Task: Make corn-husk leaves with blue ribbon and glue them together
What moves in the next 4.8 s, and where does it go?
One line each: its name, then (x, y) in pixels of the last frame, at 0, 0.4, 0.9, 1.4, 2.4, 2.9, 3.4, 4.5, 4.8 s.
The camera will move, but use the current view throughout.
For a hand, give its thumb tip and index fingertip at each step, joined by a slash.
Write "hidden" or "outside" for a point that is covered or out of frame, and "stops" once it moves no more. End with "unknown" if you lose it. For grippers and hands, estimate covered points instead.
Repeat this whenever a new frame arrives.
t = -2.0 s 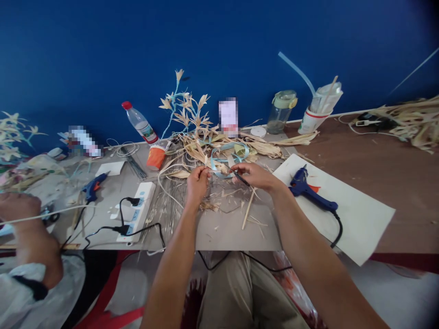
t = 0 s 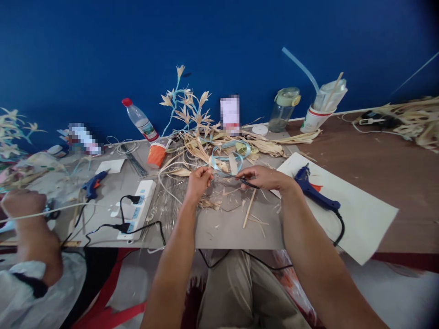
black-handled scissors: (241, 179) (241, 174) (235, 168) (246, 179) (250, 187) stops
right hand: (242, 188)/(234, 180) (240, 181)/(237, 175) (227, 170)/(226, 163) (246, 185)/(238, 181) (252, 195)/(244, 190) (252, 195)/(243, 191) (252, 196)/(244, 191) (248, 192)/(240, 186) (248, 191)/(240, 187)

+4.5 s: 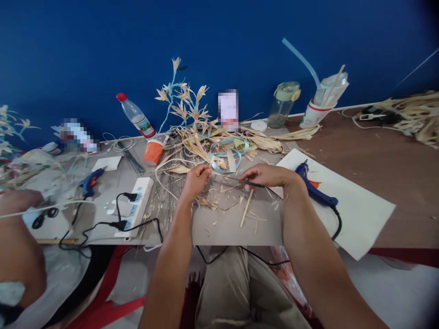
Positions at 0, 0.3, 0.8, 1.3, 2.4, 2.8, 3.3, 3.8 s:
black-handled scissors: (244, 181) (245, 182) (245, 183) (236, 162) (234, 173) stops
small corn-husk leaf piece: (211, 169) (212, 170) (211, 170) (201, 163) (210, 161) (218, 165) (218, 164) (221, 167)
light blue ribbon: (215, 162) (215, 162) (215, 162) (215, 162) (219, 169) (216, 168) (206, 161) (206, 159)
left hand: (211, 170)/(211, 173) (211, 170)/(211, 174) (210, 169)/(209, 173) (204, 163)/(203, 165) (212, 165)/(212, 166) (215, 166)/(216, 167) (216, 167)/(218, 162) (218, 169)/(217, 168)
right hand: (245, 189)/(237, 183) (245, 188)/(237, 184) (247, 190)/(239, 184) (239, 167)/(237, 154) (236, 172)/(229, 168) (220, 168)/(219, 171) (227, 165)/(227, 170) (222, 169)/(224, 174)

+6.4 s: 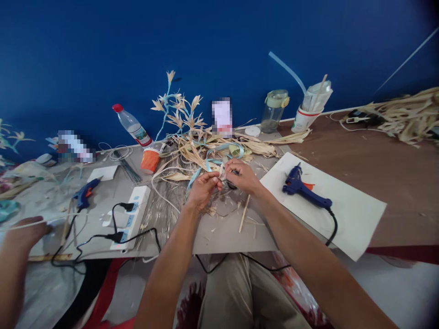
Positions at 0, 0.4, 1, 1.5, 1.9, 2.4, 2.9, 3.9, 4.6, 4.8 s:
small corn-husk leaf piece: (222, 171) (222, 171) (222, 173) (210, 170) (214, 171) (217, 173) stops
left hand: (219, 179)/(219, 175) (220, 179)/(219, 176) (221, 179)/(220, 178) (212, 172)/(209, 173) (213, 174)/(213, 173) (216, 175)/(216, 175) (215, 177)/(214, 174) (218, 178)/(218, 180) stops
right hand: (226, 173)/(226, 178) (226, 173)/(227, 177) (224, 174)/(225, 179) (229, 163)/(230, 168) (219, 174)/(217, 172) (220, 173)/(221, 176) (221, 180)/(221, 185) (220, 183)/(223, 187) (222, 177)/(220, 180) (222, 177)/(221, 180)

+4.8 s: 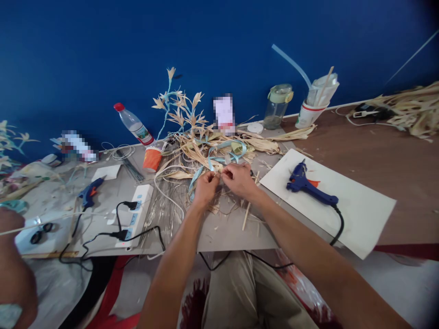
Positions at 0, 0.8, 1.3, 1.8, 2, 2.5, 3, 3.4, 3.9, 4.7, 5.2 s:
small corn-husk leaf piece: (219, 172) (212, 173) (220, 173) (217, 171) (213, 170) (215, 169) (223, 170) (223, 171) (222, 170) (206, 171) (206, 170)
left hand: (221, 175)/(220, 180) (217, 173)/(216, 178) (224, 175)/(222, 176) (221, 174)/(220, 169) (216, 172)/(217, 169) (221, 174)/(218, 170) (224, 176)/(221, 175) (224, 176)/(222, 176) (223, 175)/(219, 174) (209, 170)/(207, 170) (209, 172)/(209, 172)
right hand: (225, 175)/(223, 178) (240, 159)/(238, 161) (231, 166)/(230, 169) (228, 166)/(228, 169) (232, 161)/(233, 165) (228, 164)/(228, 167) (226, 168)/(226, 171) (225, 168)/(227, 172) (228, 162)/(229, 170) (250, 161)/(245, 158) (313, 196)/(309, 185)

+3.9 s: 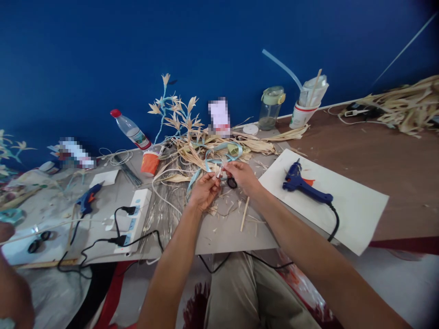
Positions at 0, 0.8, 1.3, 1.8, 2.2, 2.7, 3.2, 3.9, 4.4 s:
small corn-husk leaf piece: (219, 172) (203, 173) (203, 173) (202, 173) (202, 173) (201, 172) stops
blue hot glue gun: (300, 183) (300, 183) (297, 182) (316, 174) (341, 162) (246, 170) (228, 181) stops
left hand: (219, 178)/(216, 176) (206, 173)/(204, 173) (206, 175)/(206, 174) (206, 175)/(205, 174) (206, 175)/(205, 174) (203, 174)/(204, 173) stops
right hand: (224, 164)/(225, 172) (245, 162)/(240, 160) (308, 195)/(304, 184) unknown

